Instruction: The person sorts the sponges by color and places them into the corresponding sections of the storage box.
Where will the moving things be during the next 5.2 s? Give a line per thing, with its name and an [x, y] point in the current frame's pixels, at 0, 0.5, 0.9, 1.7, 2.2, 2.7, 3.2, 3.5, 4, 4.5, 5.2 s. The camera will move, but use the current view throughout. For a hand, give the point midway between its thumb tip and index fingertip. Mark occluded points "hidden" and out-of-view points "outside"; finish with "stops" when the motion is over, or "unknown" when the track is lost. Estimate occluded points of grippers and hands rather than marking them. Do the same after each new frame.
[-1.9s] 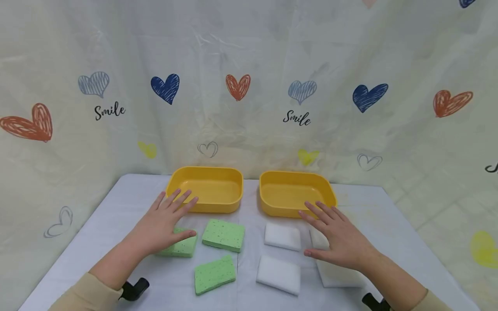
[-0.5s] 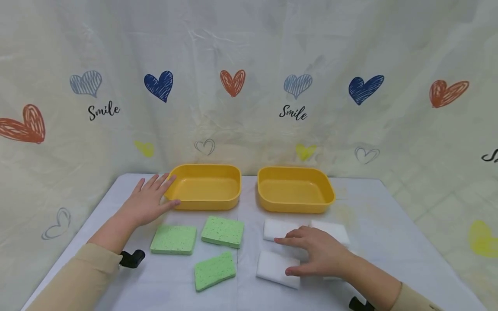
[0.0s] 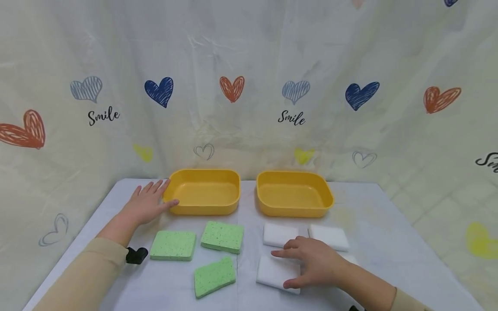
white sponge: [277, 273] [278, 273] [278, 272] [281, 250] [281, 234] [268, 217] [248, 202] [233, 195] [207, 190] [196, 194] [186, 194]
right hand: [284, 271] [284, 278] [284, 279] [289, 256] [291, 241] [277, 223] [257, 208] [241, 200] [215, 193] [205, 196] [198, 197]

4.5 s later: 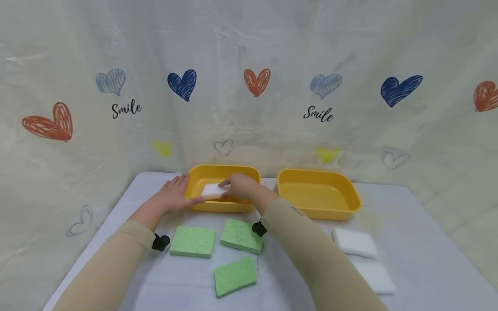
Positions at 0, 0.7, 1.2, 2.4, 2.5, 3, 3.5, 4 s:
right hand: [225, 193] [218, 194] [218, 189] [283, 203] [290, 206] [325, 229] [320, 244] [318, 246]

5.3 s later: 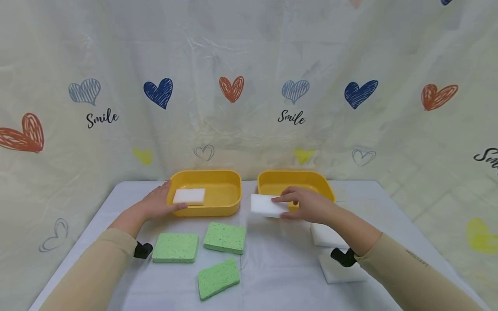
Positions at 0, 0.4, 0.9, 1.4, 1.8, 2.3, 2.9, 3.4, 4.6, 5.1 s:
white sponge: [269, 206] [247, 199] [226, 192] [219, 194] stops
right hand: [283, 211] [261, 203] [239, 196] [232, 196] [232, 195] [233, 191] [253, 189] [298, 205] [343, 239] [344, 237]

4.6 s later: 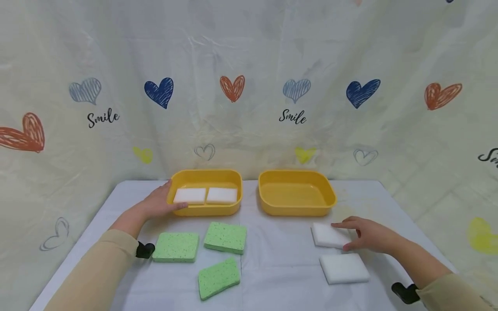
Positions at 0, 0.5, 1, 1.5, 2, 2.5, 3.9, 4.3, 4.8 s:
white sponge: [331, 235] [333, 232] [331, 226] [318, 211] [285, 196] [246, 189] [187, 188] stops
right hand: [344, 240] [345, 237] [344, 230] [331, 215] [299, 200] [258, 192] [199, 189] [197, 192] [200, 187]

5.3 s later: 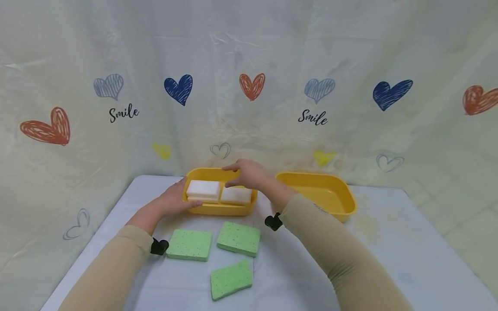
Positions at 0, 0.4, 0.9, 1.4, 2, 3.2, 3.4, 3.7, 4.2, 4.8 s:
white sponge: [364, 282] [364, 282] [364, 282] [364, 282] [364, 282] [348, 255] [336, 244] [319, 227] [288, 201] [250, 187]
right hand: [229, 178] [260, 181] [309, 214] [351, 250] [369, 280] [353, 258] [341, 247] [326, 230] [294, 205] [256, 191]

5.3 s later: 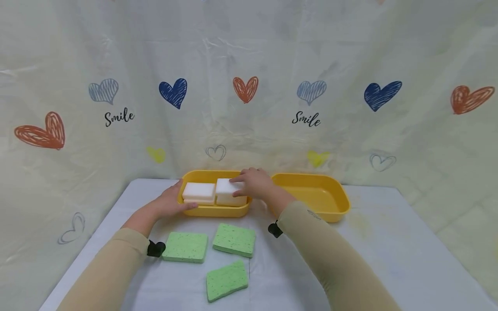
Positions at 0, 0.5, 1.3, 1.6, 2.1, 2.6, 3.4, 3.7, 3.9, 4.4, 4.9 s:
right hand: [237, 190] [237, 193] [240, 188] [244, 187] [266, 186] [309, 191] [347, 197] [348, 200] stops

